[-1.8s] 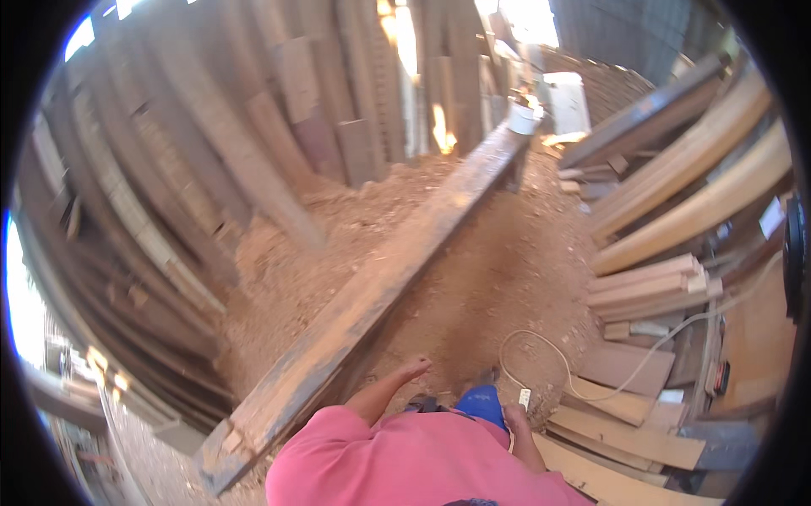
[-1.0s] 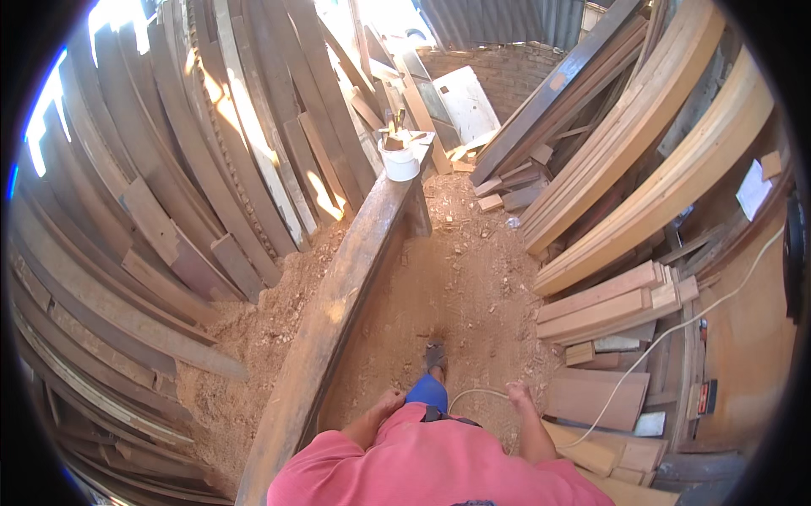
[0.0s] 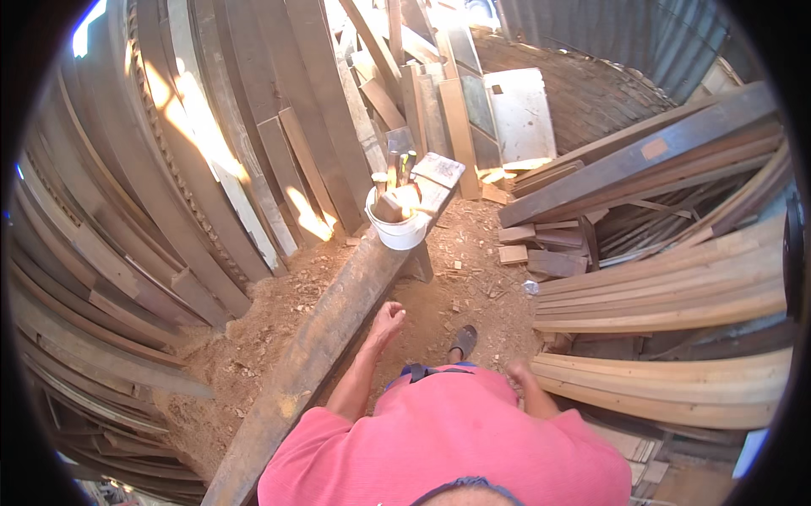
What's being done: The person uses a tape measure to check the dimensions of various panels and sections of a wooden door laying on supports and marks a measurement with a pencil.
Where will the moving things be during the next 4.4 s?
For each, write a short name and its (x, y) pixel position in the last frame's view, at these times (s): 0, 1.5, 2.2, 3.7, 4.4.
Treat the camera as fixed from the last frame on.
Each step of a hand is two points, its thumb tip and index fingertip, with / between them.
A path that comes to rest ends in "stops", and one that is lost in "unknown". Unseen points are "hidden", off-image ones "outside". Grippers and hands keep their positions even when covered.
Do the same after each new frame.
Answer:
rectangular wooden block: (387, 210) (345, 232) (355, 260) (323, 255) (313, 277)
wooden mallet: (404, 199) (393, 202) (386, 237) (345, 228) (327, 247)
yellow tape measure: hidden (409, 191) (409, 191) hidden (386, 256)
left hand: (405, 310)/(400, 305) (320, 213)/(349, 209) (320, 246)/(362, 237) (292, 251)/(320, 226) (280, 279)/(305, 248)
right hand: (505, 364)/(507, 368) (422, 201)/(419, 214) (414, 203)/(416, 205) (414, 184)/(420, 198) (393, 270)/(399, 271)

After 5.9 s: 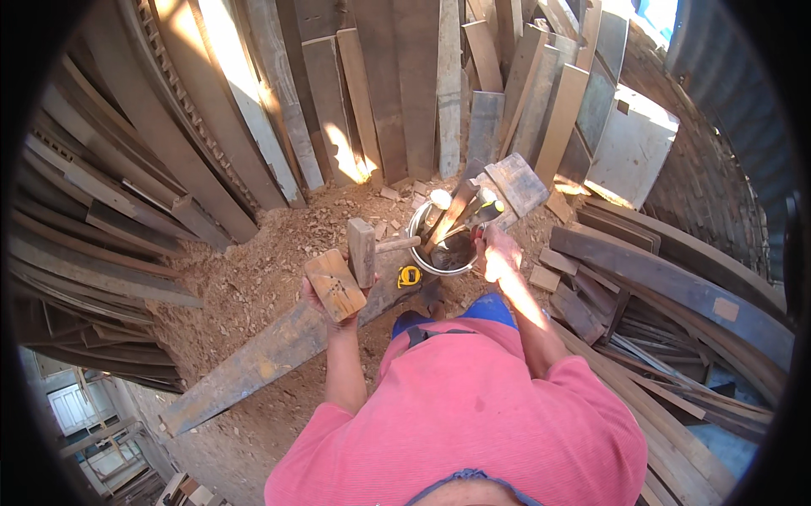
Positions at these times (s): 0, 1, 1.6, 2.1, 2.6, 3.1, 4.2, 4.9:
rectangular wooden block: (336, 285) (329, 294) (333, 288) (332, 290) (335, 297) (311, 287) (316, 314) (340, 292)
wooden mallet: (365, 252) (356, 260) (365, 253) (363, 254) (370, 264) (336, 250) (339, 275) (384, 256)
metal try square: hidden (461, 206) (489, 196) (471, 185) (498, 172) (440, 259) (372, 266) (384, 230)
dark pencil: hidden hidden (518, 213) (512, 204) (506, 194) (473, 254) hidden hidden
left hand: (301, 282)/(330, 252) (293, 294)/(323, 263) (296, 286)/(328, 255) (295, 288)/(326, 259) (299, 291)/(332, 265) (277, 289)/(300, 258) (280, 319)/(301, 288) (304, 280)/(354, 257)
right hand: (481, 241)/(487, 238) (471, 189)/(472, 190) (528, 166)/(520, 171) (488, 167)/(486, 177) (546, 157)/(537, 157) (524, 187)/(508, 199) (385, 240)/(389, 242) (436, 275)/(439, 282)

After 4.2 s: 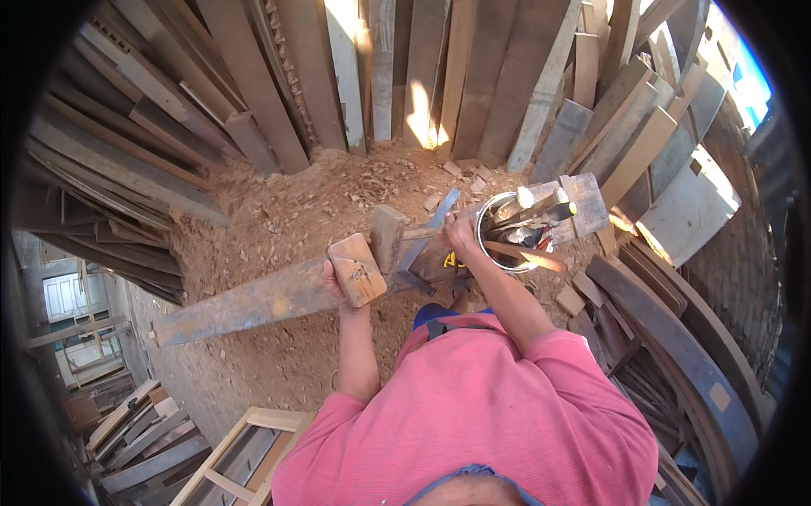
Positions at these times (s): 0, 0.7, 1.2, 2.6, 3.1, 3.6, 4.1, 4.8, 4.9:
rectangular wooden block: (356, 269) (416, 256) (462, 231) (482, 238) (488, 249) (439, 266) (396, 250) (419, 259) (422, 257)
wooden mallet: (390, 237) (452, 234) (501, 229) (494, 230) stops
metal try square: (426, 237) (443, 206) stops
red-handled pincers: hidden hidden (543, 238) (550, 238) (532, 246) (459, 287) (436, 258) (440, 268) (440, 268)
left hand: (318, 264)/(347, 239) (362, 233)/(420, 225) (418, 207)/(456, 203) (463, 216)/(475, 218) (453, 209)/(489, 214) (412, 239)/(448, 247) (377, 241)/(390, 241) (399, 254)/(390, 246) (400, 247)/(387, 235)
right hand: (442, 214)/(445, 217) (496, 268)/(495, 275) (556, 242)/(553, 244) (577, 256)/(579, 263) (584, 273)/(574, 286) (480, 307)/(486, 279) (439, 279)/(445, 282) (504, 283)/(503, 283) (515, 275)/(511, 279)

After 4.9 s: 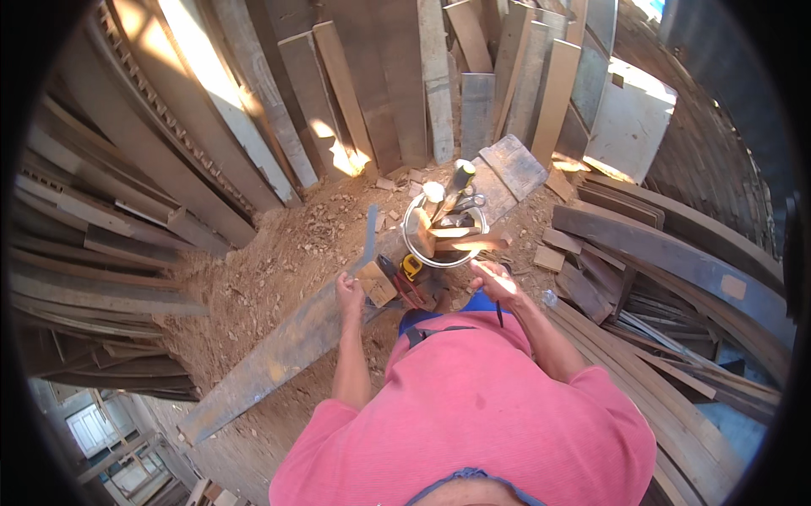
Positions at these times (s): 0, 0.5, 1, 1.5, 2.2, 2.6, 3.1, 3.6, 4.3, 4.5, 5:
white plastic tool bucket: (445, 230) (445, 231) (542, 252) (621, 303) (642, 303) (636, 295) (645, 304) stops
wooden mallet: (426, 233) (421, 230) (515, 248) hidden hidden hidden hidden hidden hidden hidden hidden
dark pencil: (498, 311) (503, 309) (507, 307) (572, 327) hidden hidden (613, 308) (669, 300) (515, 306) (490, 302) (457, 297)
left hand: (358, 278)/(343, 271) (415, 248)/(416, 249) (498, 255)/(494, 245) (639, 269)/(654, 245) (693, 284)/(720, 267) (693, 286)/(722, 269) (692, 285)/(720, 269) (668, 290)/(674, 269) (510, 288)/(506, 290) (484, 290)/(481, 289) (447, 328)/(450, 327)
right hand: (468, 265)/(469, 269) (451, 254)/(446, 255) (515, 274)/(511, 276) (593, 317)/(590, 315) (630, 313)/(627, 311) (630, 307)/(625, 305) (630, 304)/(628, 302) (674, 300)/(675, 294) (530, 327)/(529, 326) (505, 321)/(511, 318) (458, 319)/(454, 321)

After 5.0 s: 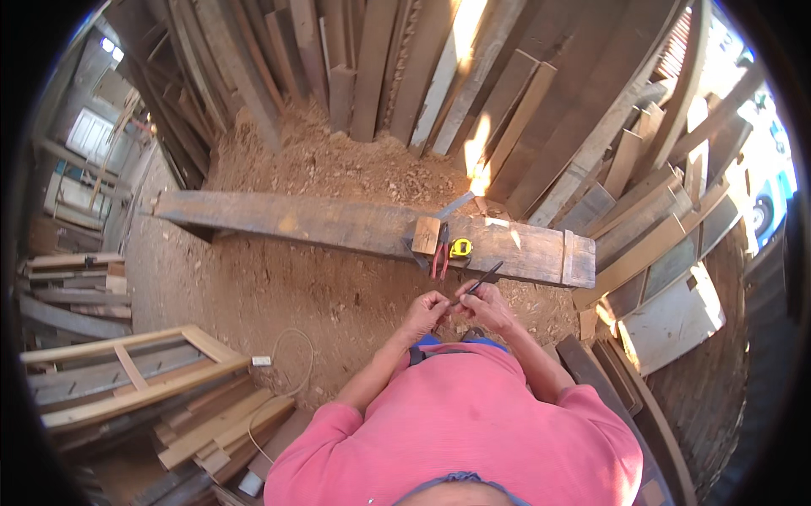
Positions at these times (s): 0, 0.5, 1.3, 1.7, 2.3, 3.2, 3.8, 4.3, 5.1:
yellow tape measure: (460, 249) (460, 249) (460, 249) (460, 249) (460, 249) (484, 268) (498, 262) (304, 200) (200, 260)
left hand: (447, 303)/(448, 306) (367, 314)/(368, 313) (271, 303)/(275, 303) (253, 330)/(257, 331) (266, 328)/(270, 331) (293, 267)/(296, 270) (301, 297)/(303, 303) (278, 280)/(285, 284) (203, 266)/(208, 266)
right hand: (466, 296)/(461, 296) (412, 250)/(412, 258) (312, 272)/(316, 272) (245, 264)/(251, 264) (299, 277)/(303, 276) (483, 255)/(496, 261) (504, 241)/(512, 247) (305, 197)/(306, 194) (193, 265)/(200, 264)

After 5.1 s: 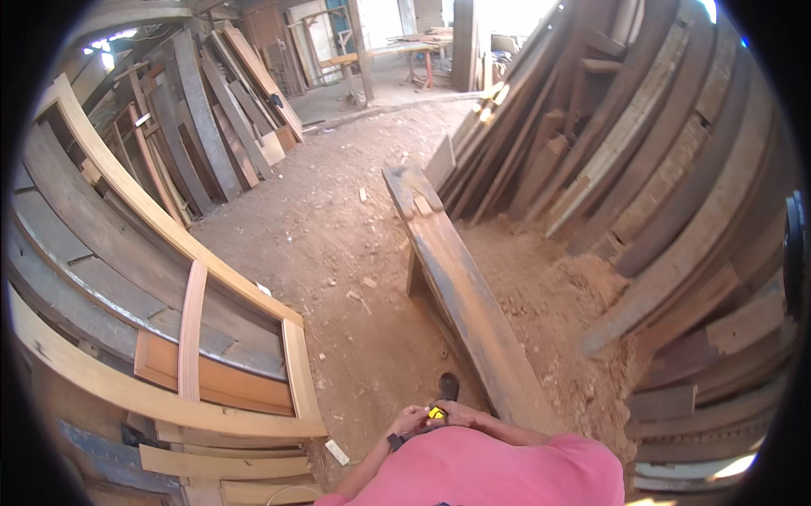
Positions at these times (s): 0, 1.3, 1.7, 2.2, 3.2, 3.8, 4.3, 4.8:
yellow tape measure: (436, 414) (348, 212) (338, 156) (348, 145) (344, 106) (346, 93) (348, 85) (343, 89)
left hand: (425, 410)/(429, 413) (307, 231)/(308, 234) (305, 197)/(307, 198) (305, 215)/(304, 219) (291, 50)/(301, 46) (296, 45)/(300, 43) (304, 70)/(307, 71) (311, 116)/(311, 117)
right hand: (429, 425)/(429, 413) (355, 236)/(355, 234) (345, 181)/(345, 182) (355, 168)/(357, 169) (350, 122)/(353, 123) (360, 134)/(362, 136) (353, 98)/(357, 101) (347, 102)/(350, 104)

